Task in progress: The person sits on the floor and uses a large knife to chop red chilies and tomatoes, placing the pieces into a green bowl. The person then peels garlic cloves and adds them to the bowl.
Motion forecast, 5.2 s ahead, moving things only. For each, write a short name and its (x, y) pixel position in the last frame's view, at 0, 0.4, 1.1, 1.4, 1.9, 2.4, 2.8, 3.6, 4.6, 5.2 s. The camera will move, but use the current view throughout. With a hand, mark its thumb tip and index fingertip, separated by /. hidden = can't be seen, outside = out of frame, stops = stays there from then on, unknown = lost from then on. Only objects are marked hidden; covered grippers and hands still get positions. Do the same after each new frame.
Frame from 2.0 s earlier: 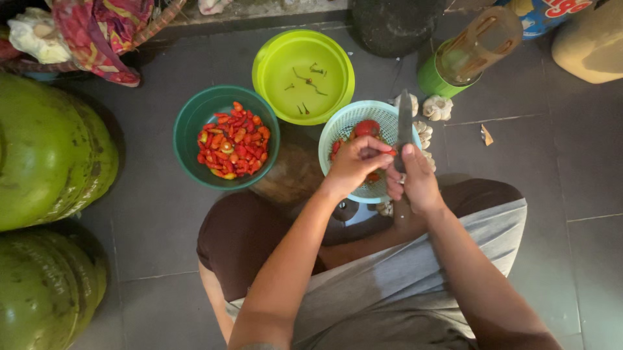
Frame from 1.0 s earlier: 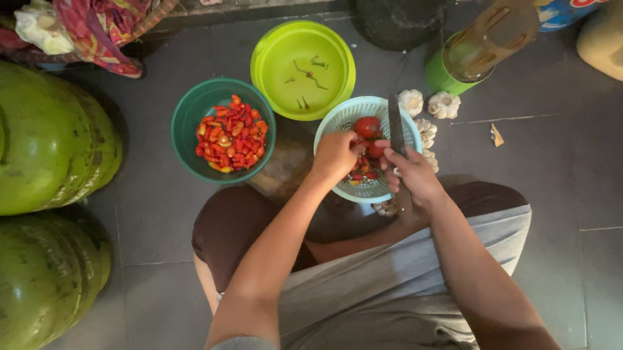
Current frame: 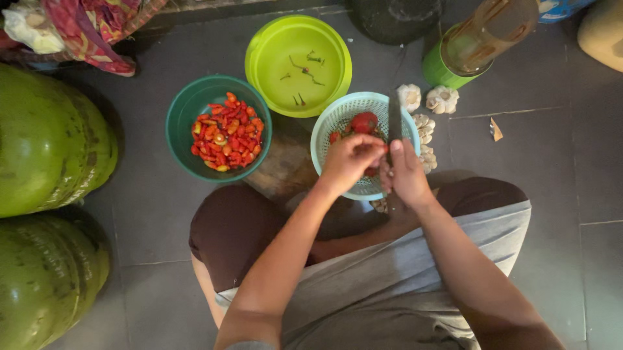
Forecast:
large knife with wooden handle: (395, 151) (403, 150) (398, 151) (398, 150) (396, 150) (410, 146) (411, 145) (407, 147) (412, 148) (406, 150)
red chili: hidden hidden (375, 144) (375, 145) (376, 145) (336, 140) hidden hidden hidden hidden
left hand: (378, 151)/(378, 147) (362, 160)/(360, 151) (382, 146)/(373, 142) (373, 146)/(374, 143) (373, 146)/(375, 147) (332, 120)/(337, 127) (346, 153)/(346, 155) (378, 157)/(366, 136) (368, 162)/(368, 142) (273, 117)/(269, 117)
right hand: (395, 142)/(386, 153) (397, 138)/(389, 142) (381, 150)/(381, 149) (380, 151)/(382, 145) (379, 153)/(383, 152) (392, 148)/(392, 148) (393, 147)/(393, 136) (387, 148)/(386, 146) (400, 147)/(391, 136) (396, 148)/(387, 137)

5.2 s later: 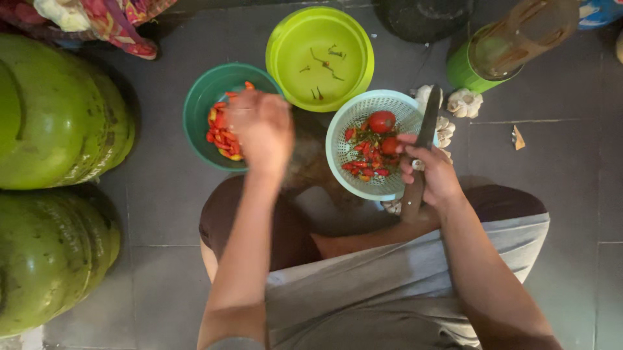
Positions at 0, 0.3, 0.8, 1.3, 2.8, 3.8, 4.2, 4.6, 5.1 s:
large knife with wooden handle: (422, 153) (421, 153) (412, 150) (420, 151) (420, 149) (408, 153) (414, 151) stops
red chili: hidden hidden (372, 138) (398, 149) hidden hidden hidden hidden hidden
left hand: (289, 109)/(285, 109) (359, 131)/(355, 124) (370, 140)/(372, 132) (392, 148)/(396, 141) (301, 127)/(302, 121) (384, 143)/(383, 138) (380, 137)/(382, 135) (377, 138)/(383, 138) (372, 142)/(376, 135)
right hand: (411, 150)/(402, 137) (412, 152)/(408, 135) (394, 147)/(394, 139) (406, 142)/(403, 149) (408, 143)/(399, 137) (388, 153)/(385, 146) (399, 147)/(398, 150) (395, 156)/(393, 157) (398, 151)/(390, 144)

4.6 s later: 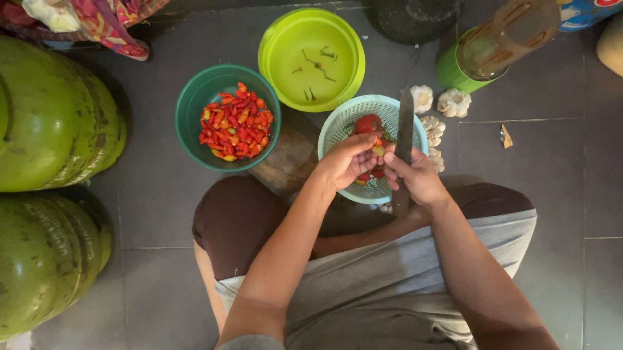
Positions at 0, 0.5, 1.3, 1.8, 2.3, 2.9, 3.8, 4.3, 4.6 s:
large knife with wooden handle: (403, 152) (407, 150) (403, 151) (389, 160) (391, 157) (410, 150) (397, 155) stops
left hand: (369, 138)/(375, 138) (364, 143)/(369, 135) (348, 168)/(348, 166) (366, 162)/(362, 157) (381, 163)/(373, 161) (313, 148)/(314, 140) (355, 161)/(350, 158) (379, 156)/(370, 147) (384, 156)/(375, 149)
right hand: (387, 156)/(385, 157) (390, 151)/(383, 144) (392, 154)/(385, 137) (398, 141)/(371, 152) (400, 144)/(382, 161) (397, 140)/(392, 148) (406, 134)/(379, 142) (407, 146)/(384, 140) (402, 148)/(385, 152)

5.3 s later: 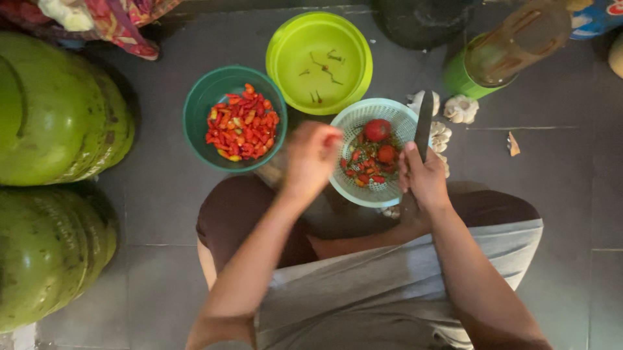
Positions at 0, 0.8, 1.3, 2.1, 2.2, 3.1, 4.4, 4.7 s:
large knife with wooden handle: (420, 154) (404, 157) (398, 157) (405, 156) (408, 155) (400, 156) (408, 156) (408, 156)
left hand: (337, 143)/(334, 135) (358, 158)/(358, 159) (383, 153)/(383, 148) (324, 146)/(329, 139) (361, 156)/(361, 149) (392, 167)/(384, 161) (356, 153)/(355, 150) (381, 159)/(380, 150)
right hand: (409, 144)/(404, 157) (409, 140)/(386, 143) (407, 149)/(388, 150) (411, 139)/(387, 155) (414, 139)/(389, 154) (404, 148)/(392, 160) (391, 155)/(386, 152) (386, 158)/(386, 156)

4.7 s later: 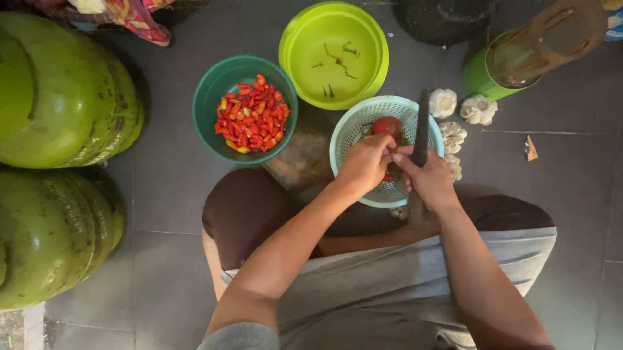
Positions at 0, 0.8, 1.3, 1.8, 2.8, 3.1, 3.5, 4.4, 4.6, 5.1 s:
large knife with wooden handle: (420, 156) (422, 158) (422, 160) (413, 158) (420, 157) (440, 150) (417, 156) (420, 155) stops
left hand: (391, 157)/(390, 148) (334, 123)/(330, 118) (364, 165)/(361, 165) (388, 163)/(385, 160) (375, 169)/(375, 165) (389, 169)/(388, 163) (386, 162)/(386, 156) (301, 120)/(304, 108) (369, 165)/(368, 163) (368, 169)/(369, 169)
right hand: (396, 157)/(396, 154) (412, 147)/(401, 156) (416, 149)/(412, 133) (399, 151)/(392, 158) (418, 149)/(413, 130) (441, 142)/(436, 122) (400, 158)/(396, 155) (409, 148)/(401, 140) (416, 147)/(408, 138) (410, 148)/(404, 139)

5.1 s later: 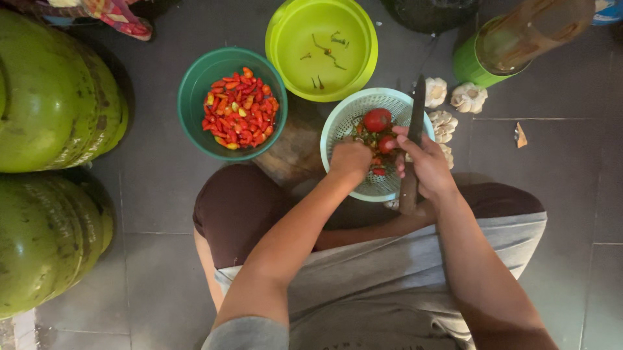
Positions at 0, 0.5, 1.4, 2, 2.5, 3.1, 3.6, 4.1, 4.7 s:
large knife with wooden handle: (414, 145) (411, 144) (407, 146) (414, 146) (410, 145) (413, 144) (425, 144) (409, 146) (426, 142)
red chili: hidden hidden hidden hidden hidden (396, 135) (408, 133) (408, 136) (408, 140)
left hand: (361, 161)/(361, 161) (363, 153)/(367, 148) (385, 145)/(384, 139) (295, 119)/(292, 103) (370, 146)/(366, 136) (385, 139)/(380, 136) (358, 146)/(356, 144) (379, 152)/(377, 145) (366, 146)/(361, 140)
right hand: (402, 139)/(396, 129) (395, 142)/(394, 132) (390, 149)/(389, 148) (398, 148)/(398, 137) (401, 147)/(394, 131) (397, 141)/(396, 137) (417, 138)/(416, 127) (392, 143)/(389, 141) (417, 135)/(415, 130)

